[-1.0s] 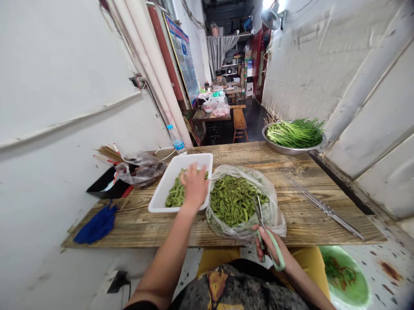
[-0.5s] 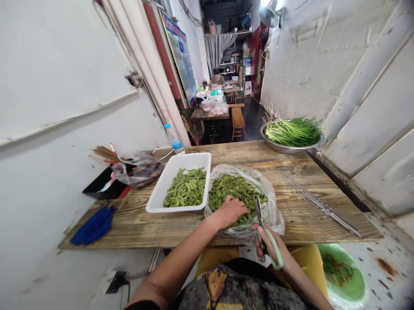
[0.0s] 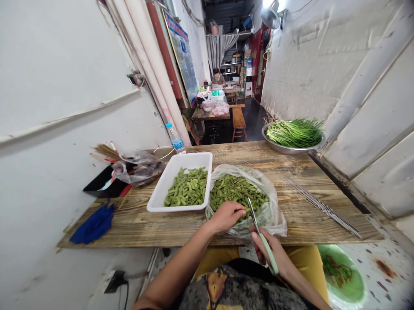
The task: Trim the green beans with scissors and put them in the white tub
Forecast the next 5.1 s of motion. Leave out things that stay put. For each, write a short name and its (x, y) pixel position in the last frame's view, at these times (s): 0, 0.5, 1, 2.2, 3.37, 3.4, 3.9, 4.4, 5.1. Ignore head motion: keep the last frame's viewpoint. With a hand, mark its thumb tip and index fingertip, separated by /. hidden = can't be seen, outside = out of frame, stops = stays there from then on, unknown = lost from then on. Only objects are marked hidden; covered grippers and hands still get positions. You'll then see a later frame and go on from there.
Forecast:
green bean pod: (246, 211) (238, 206) (242, 207) hidden hidden hidden hidden hidden hidden
green bean pod: hidden hidden hidden hidden (241, 203) (241, 203) (230, 199) (244, 213) hidden
left hand: (246, 212)/(249, 214) (241, 203)/(239, 204) (249, 209)/(247, 207) (239, 203)/(238, 202) (247, 206)/(248, 208) (247, 206)/(247, 209) (237, 194)/(235, 194) (246, 202)/(241, 204) (205, 177)/(202, 172)
right hand: (252, 234)/(249, 232) (253, 231)/(249, 233) (252, 229)/(251, 238) (258, 231)/(254, 232) (253, 233)/(254, 220) (253, 234)/(254, 220) (252, 233)/(250, 228) (251, 228)/(246, 228) (256, 228)/(253, 235)

